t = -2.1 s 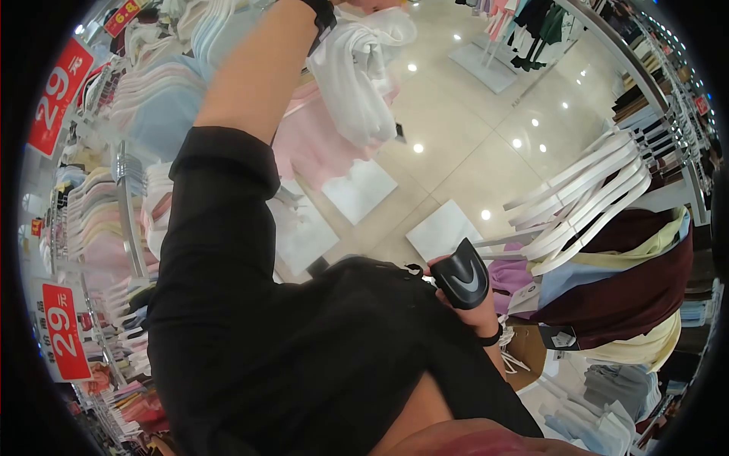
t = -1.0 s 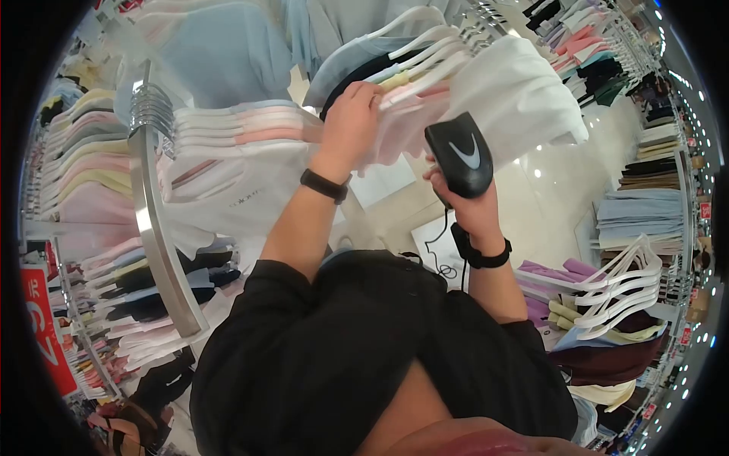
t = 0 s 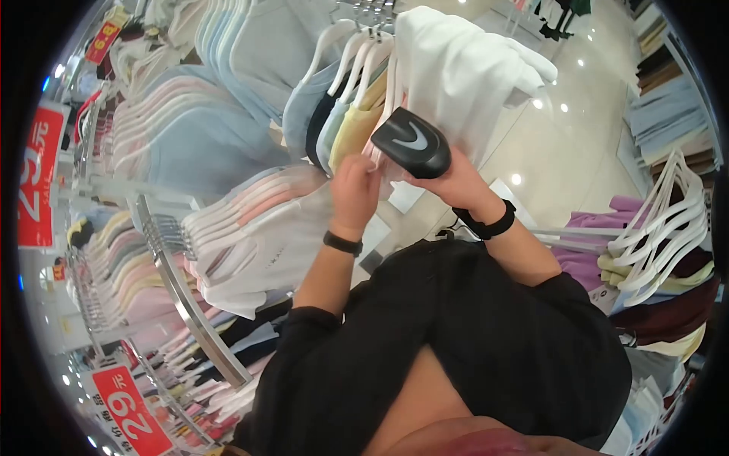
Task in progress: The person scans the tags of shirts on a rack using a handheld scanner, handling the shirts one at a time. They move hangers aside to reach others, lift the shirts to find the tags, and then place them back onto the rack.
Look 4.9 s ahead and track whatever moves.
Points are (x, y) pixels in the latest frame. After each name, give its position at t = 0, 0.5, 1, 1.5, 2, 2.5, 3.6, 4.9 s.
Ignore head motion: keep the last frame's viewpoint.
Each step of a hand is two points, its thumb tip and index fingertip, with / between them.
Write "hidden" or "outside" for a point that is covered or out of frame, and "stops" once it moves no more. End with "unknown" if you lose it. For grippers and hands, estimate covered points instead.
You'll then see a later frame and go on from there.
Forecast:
black handheld barcode scanner: (412, 144) (412, 164) (431, 220) (474, 232) (531, 203) (505, 244) (462, 225) (463, 232)
pink shirt: (385, 131) (386, 184) (406, 243) (423, 216) (424, 151) (462, 90) (450, 77) (450, 77)
pale yellow shirt: (358, 125) (358, 125) (358, 125) (358, 125) (358, 125) (358, 125) (381, 166) (386, 161)
white plastic hanger: (390, 91) (374, 129) (374, 159) stops
white plastic hanger: (370, 68) (370, 68) (370, 68) (370, 68) hidden hidden (382, 127) (386, 123)
left hand: (376, 169)/(372, 163) (383, 202)/(374, 201) (401, 215)/(400, 208) (419, 244)/(420, 196) (394, 183)/(376, 142) outside (374, 137)/(377, 109) (382, 150)/(375, 140)
right hand: (405, 179)/(404, 145) (408, 200)/(405, 164) (432, 251)/(408, 194) (461, 269)/(437, 205) (504, 249)/(480, 180) (488, 274)/(468, 246) (454, 258)/(438, 228) (458, 269)/(441, 229)

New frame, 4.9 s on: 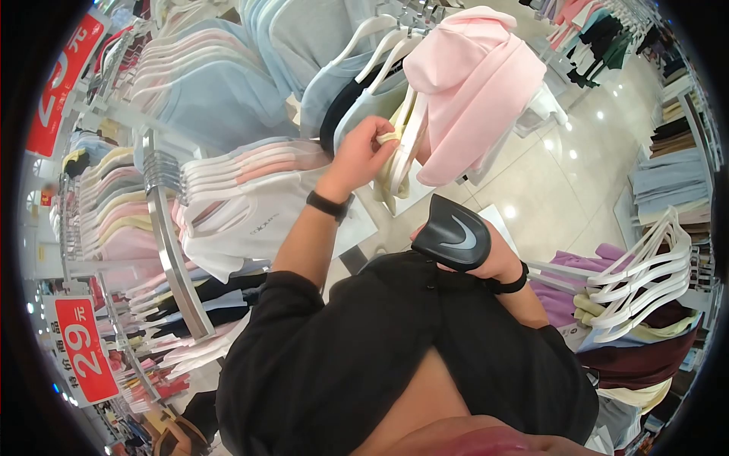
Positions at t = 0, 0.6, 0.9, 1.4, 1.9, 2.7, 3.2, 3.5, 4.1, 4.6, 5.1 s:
black handheld barcode scanner: (453, 234) (451, 233) (446, 214) (446, 204) (444, 205) (441, 202) (441, 202) (437, 235) (488, 233) (505, 238) (492, 236)
pale yellow shirt: (395, 154) (396, 162) (395, 162) (394, 162) (390, 162) (395, 163) (395, 191) (392, 221) (439, 202) (474, 78) (476, 88)
white plastic hanger: (403, 120) (392, 125) (389, 126) (382, 123) (372, 117) (368, 115) (387, 82) (387, 82) (387, 82) hidden hidden
left hand: (394, 142)/(390, 131) (382, 171)/(370, 164) (380, 177)/(370, 168) (367, 179)/(356, 168) (361, 164)/(343, 165) (373, 176)/(360, 171) (391, 196)/(383, 192) (399, 207)/(393, 194) (419, 242)/(431, 213) outside outside
right hand: (442, 268)/(434, 227) (438, 267)/(433, 227) (433, 251)/(432, 219) (431, 236)/(429, 207) (429, 237)/(427, 209) (427, 236)/(425, 208) (429, 236)/(428, 208) (430, 257)/(416, 197) (465, 272)/(457, 201) (484, 273)/(461, 215) (477, 265)/(453, 231)

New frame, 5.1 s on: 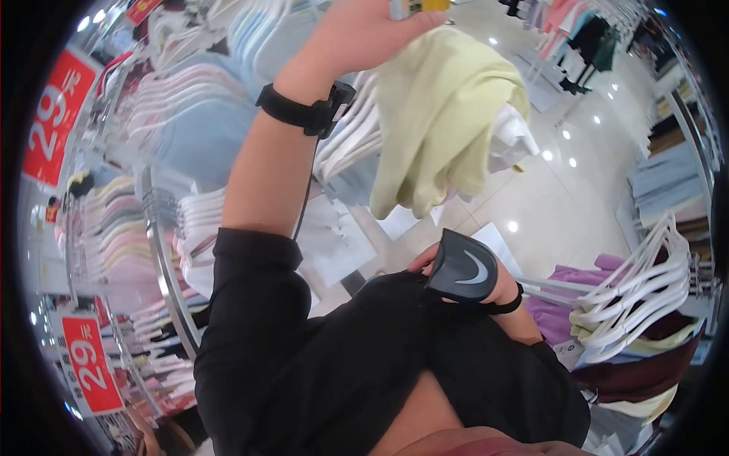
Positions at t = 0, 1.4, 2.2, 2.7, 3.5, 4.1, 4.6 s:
black handheld barcode scanner: (462, 268) (434, 270) (436, 266) (436, 267) (435, 267) (401, 281) (482, 250)
light blue shirt: (355, 177) (360, 183) (345, 187) (353, 189) (347, 196) (360, 251) (400, 238)
white plastic hanger: hidden (371, 136) (358, 135) (361, 141) (322, 133) (346, 137) (346, 137)
left hand: (436, 16)/outside (361, 155)/(363, 142) (334, 193)/(328, 188) (342, 203)/(333, 196) (326, 188)/(317, 187) (371, 252)/(368, 236) (378, 288)/(392, 260)
right hand: (447, 297)/(423, 265) (422, 300)/(410, 270) (426, 299)/(413, 260) (423, 301)/(413, 262) (424, 296)/(415, 267) (404, 299)/(378, 252) (449, 294)/(437, 241)

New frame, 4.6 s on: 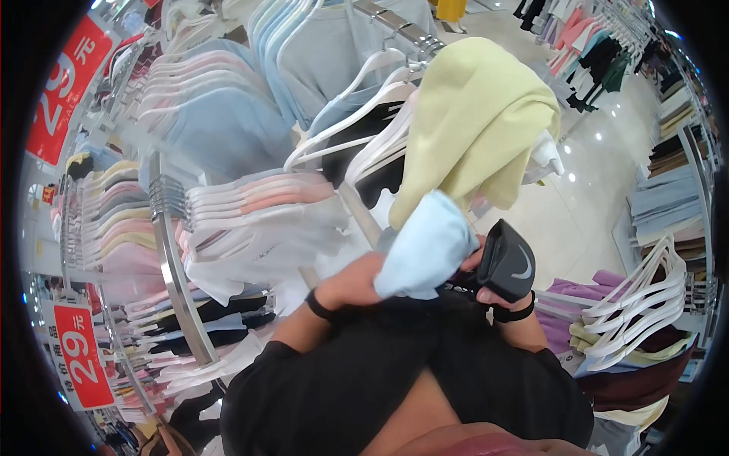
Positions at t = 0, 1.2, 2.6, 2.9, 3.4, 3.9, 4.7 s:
black handheld barcode scanner: (506, 261) (472, 276) (457, 279) (459, 278) (458, 279) (453, 277) (453, 269)
light blue shirt: (424, 245) (470, 128) stops
black shirt: (364, 154) (357, 147) (369, 160) (370, 165) (375, 174) (369, 169) (367, 189)
white plastic hanger: (387, 82) (387, 82) (372, 126) (375, 126) (379, 129) (372, 128) (364, 125)
left hand: (398, 295)/(413, 267) (344, 113)/(349, 102) (354, 175)/(347, 168) (359, 184)/(352, 170) (363, 196)/(358, 180) (356, 192)/(352, 181) (344, 179)/(333, 174)
right hand: (473, 302)/(464, 250) (457, 301)/(437, 283) (444, 303)/(426, 281) (441, 309)/(428, 279) (441, 307)/(428, 281) (437, 306)/(424, 280) (436, 301)/(424, 271)

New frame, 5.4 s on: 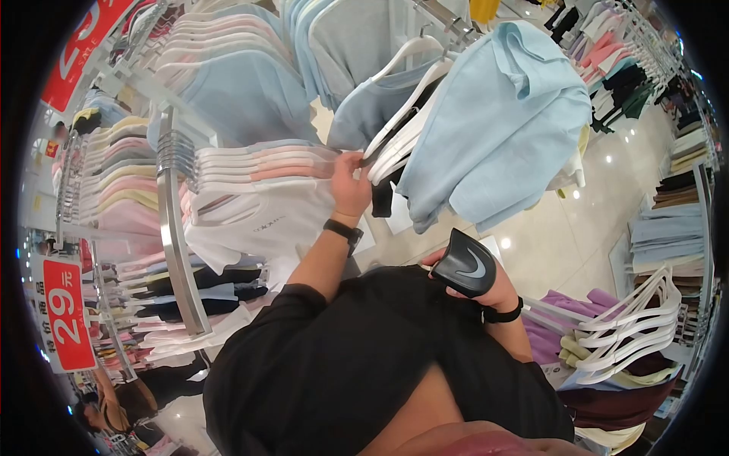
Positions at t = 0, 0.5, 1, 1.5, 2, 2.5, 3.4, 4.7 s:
black handheld barcode scanner: (465, 263) (464, 263) (462, 266) (460, 264) (459, 262) (464, 262) (471, 256) (445, 272)
black shirt: (384, 192) (380, 186) (380, 188) (384, 213) (394, 215) (410, 230) (399, 246) (415, 248)
white plastic hanger: (403, 112) (399, 108) (385, 108) (394, 100) stops
left hand: (367, 164)/(361, 158) (363, 161)/(354, 158) (365, 150)/(345, 140) (378, 191)/(377, 181) (393, 203)/(392, 194) (419, 208)/(421, 188) (405, 232)/(408, 227) (414, 268)/(420, 254)

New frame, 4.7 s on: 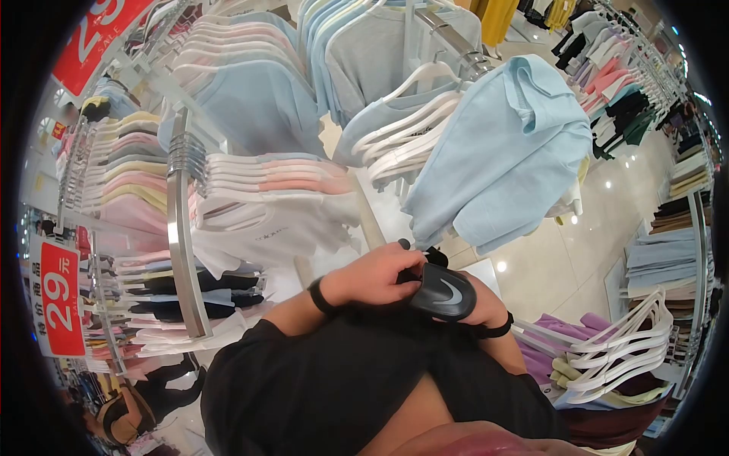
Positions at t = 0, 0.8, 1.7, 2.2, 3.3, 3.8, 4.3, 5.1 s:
black handheld barcode scanner: (443, 292) (449, 287) (484, 293) (457, 305) (462, 308) (472, 309) (465, 305) (457, 308)
black shirt: (416, 268) (411, 272) (375, 213) (399, 234) (486, 126) (506, 129) (493, 128) (493, 128)
grey-blue printed shirt: (367, 123) (367, 123) (367, 123) (367, 123) (367, 123) (367, 123) (367, 123) (405, 111)
white plastic hanger: (416, 78) (416, 78) (416, 78) (416, 78) (416, 78) (416, 78) (416, 78) (408, 92)
left hand: (415, 287)/(421, 274) (414, 284)/(426, 269) (381, 250)/(394, 225) (408, 309)/(426, 272) (534, 41)/(526, 11) (552, 38)/(536, 15) (388, 104)/(387, 89) (380, 128)/(369, 128)
right hand: (438, 321)/(422, 279) (436, 319)/(431, 270) (463, 320)/(452, 249) (453, 329)/(435, 278) (454, 331)/(431, 297) (464, 329)/(441, 297) (454, 327)/(434, 301) (446, 331)/(427, 304)

